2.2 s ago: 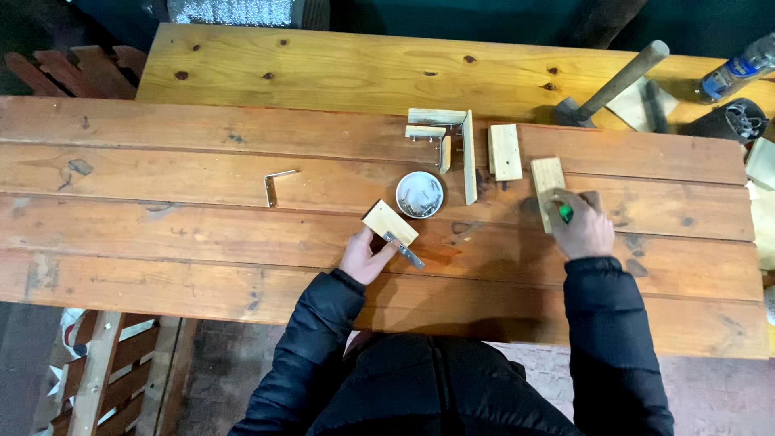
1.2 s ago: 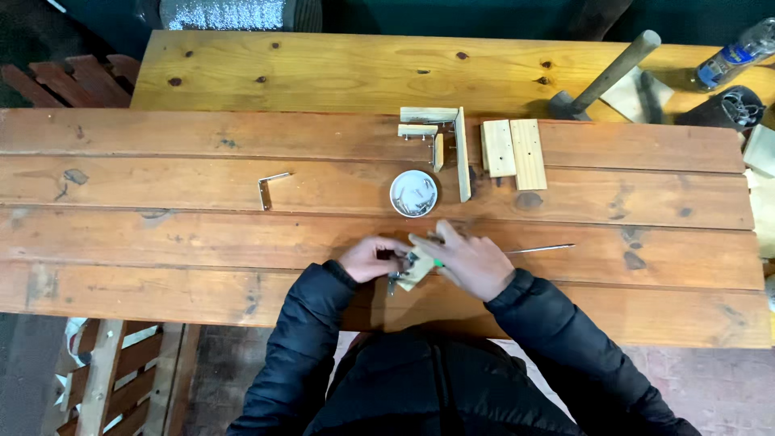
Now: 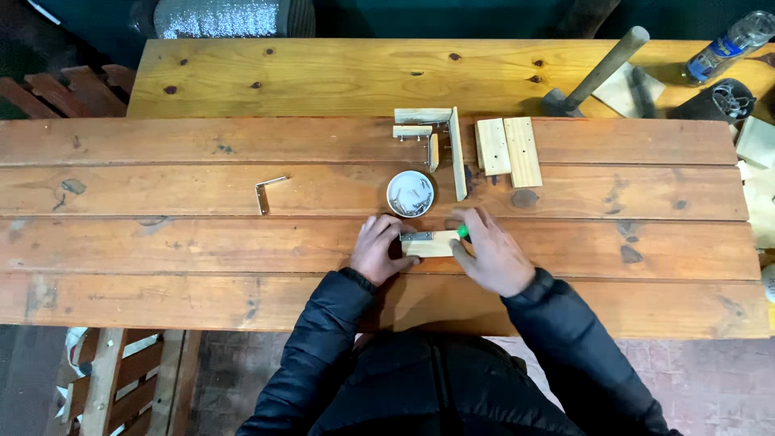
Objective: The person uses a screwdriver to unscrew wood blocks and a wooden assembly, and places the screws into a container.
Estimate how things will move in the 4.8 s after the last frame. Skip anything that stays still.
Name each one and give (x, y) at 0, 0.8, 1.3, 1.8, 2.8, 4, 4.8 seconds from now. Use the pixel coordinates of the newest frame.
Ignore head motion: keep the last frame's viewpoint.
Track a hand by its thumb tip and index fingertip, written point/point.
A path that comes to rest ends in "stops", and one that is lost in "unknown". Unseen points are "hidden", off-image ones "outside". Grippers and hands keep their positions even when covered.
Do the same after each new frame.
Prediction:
screwdriver with green and black handle: (467, 234) (463, 214) (454, 219) (439, 223) (444, 214) (443, 223) (446, 236)
right hand: (450, 246)/(450, 218) (452, 214)/(454, 196) (443, 224)/(439, 192) (421, 226)/(432, 218) (452, 212)/(431, 194) (452, 218)/(441, 213) (429, 242)/(441, 235)

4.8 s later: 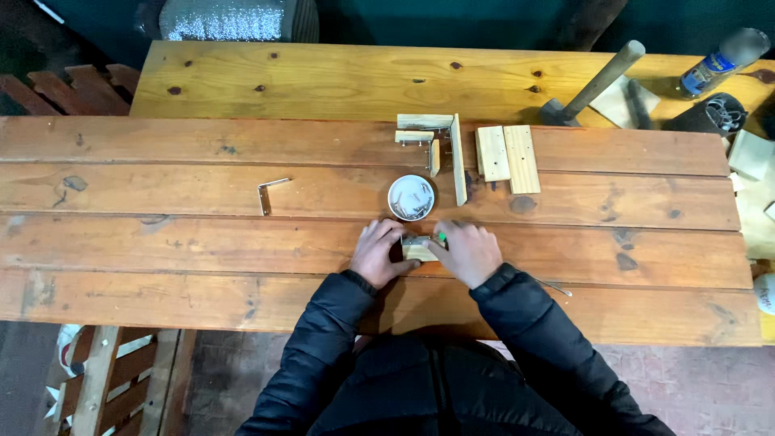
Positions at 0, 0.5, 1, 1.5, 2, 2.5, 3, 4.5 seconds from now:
screwdriver with green and black handle: (446, 240) (481, 228) (454, 198) (435, 212) (433, 219) (439, 216) (419, 232) (476, 257)
right hand: (429, 245)/(441, 239) (427, 210)/(427, 204) (445, 205)/(443, 157) (430, 219)/(429, 183) (414, 226)/(425, 201) (418, 218)/(442, 206) (410, 238)/(404, 224) (414, 251)/(426, 246)

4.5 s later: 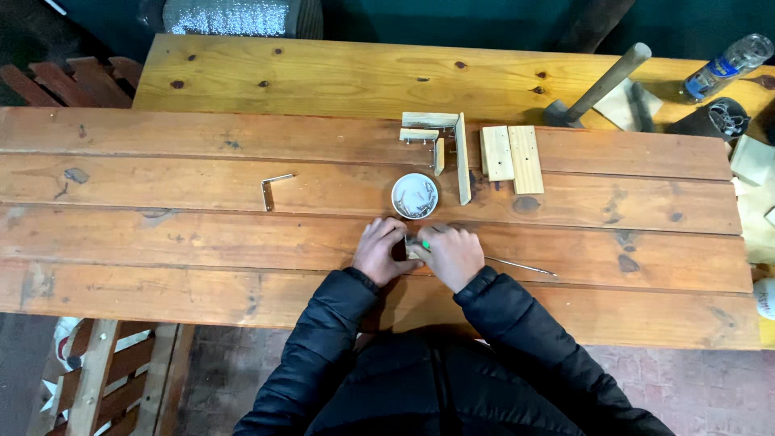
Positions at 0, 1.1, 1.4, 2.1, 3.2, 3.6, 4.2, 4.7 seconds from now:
screwdriver with green and black handle: (478, 257) (481, 237) (462, 252) (463, 266) (482, 272) (560, 231) (548, 166) (494, 142)
short pale wood block with holes: (418, 251) (431, 250) (433, 249) (431, 250) (452, 256) (533, 200) (527, 151) (527, 152)
metal L-bracket: (411, 240) (419, 239) (400, 255) (284, 180) (274, 183) stops
left hand: (418, 264)/(409, 238) (423, 262)/(410, 237) (400, 236)/(407, 227) (278, 188)/(280, 185) (309, 178)/(303, 168) (367, 226)/(357, 198) (376, 235)/(364, 207) (378, 236)/(366, 206)
right hand: (417, 249)/(429, 245) (429, 220)/(429, 208) (446, 264)/(445, 242) (449, 268)/(444, 248) (471, 280)/(468, 252) (528, 233)/(551, 219) (521, 173)/(545, 165) (473, 145)/(482, 135)

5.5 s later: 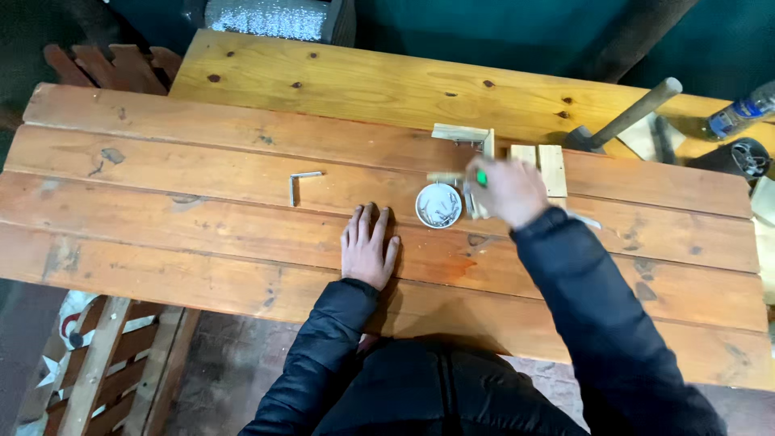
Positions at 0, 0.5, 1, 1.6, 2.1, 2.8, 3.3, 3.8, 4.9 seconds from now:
screwdriver with green and black handle: (484, 179) (494, 254) (463, 246) (499, 289) (503, 283) (510, 248) (515, 251) (517, 246) (496, 261)
small L-shaped wooden assembly with bracket: (460, 189) (467, 264) (438, 260) (436, 253) stops
left hand: (395, 238)/(386, 211) (458, 271)/(462, 238) (430, 251)/(433, 239) (431, 271)/(430, 238) (435, 271)/(432, 251) (439, 267)/(432, 251) stops
right hand: (471, 185)/(469, 174) (466, 261)/(467, 241) (445, 254)/(448, 232) (454, 273)/(454, 269) (455, 269)/(453, 264) (493, 248)/(500, 232) (492, 247)/(508, 235) (492, 243)/(513, 235) (498, 265)/(506, 252)

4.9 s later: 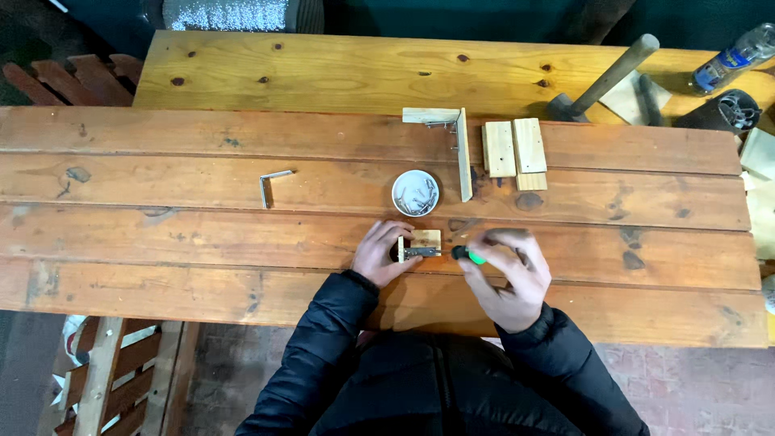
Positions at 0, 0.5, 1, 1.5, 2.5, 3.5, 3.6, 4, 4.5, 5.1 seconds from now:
screwdriver with green and black handle: (463, 253) (462, 255) (465, 251) (468, 252) (490, 253) (481, 271) (484, 270) (480, 267) (481, 267) (489, 246)
right hand: (466, 257)/(471, 243) (461, 260)/(471, 253) (469, 259)/(484, 242) (489, 255)/(476, 244) (500, 253)/(478, 239) (431, 261)/(433, 250) (430, 264)/(436, 248) (433, 259)/(434, 253) (432, 258)/(434, 253) (437, 237)/(437, 228)

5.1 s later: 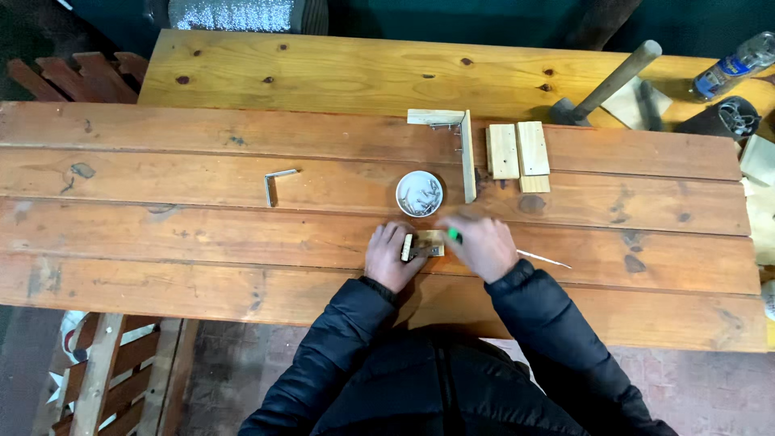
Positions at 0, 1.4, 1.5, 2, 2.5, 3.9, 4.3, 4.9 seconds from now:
screwdriver with green and black handle: (494, 246) (465, 234) (461, 235) (449, 238) (430, 255) (435, 251) (426, 252) (445, 267)
right hand: (443, 236)/(442, 227) (452, 239)/(455, 200) (445, 237)/(447, 208) (428, 242)/(431, 218) (415, 263)/(410, 241) (420, 263)/(423, 259) (425, 261)/(417, 250) (432, 272)/(434, 263)

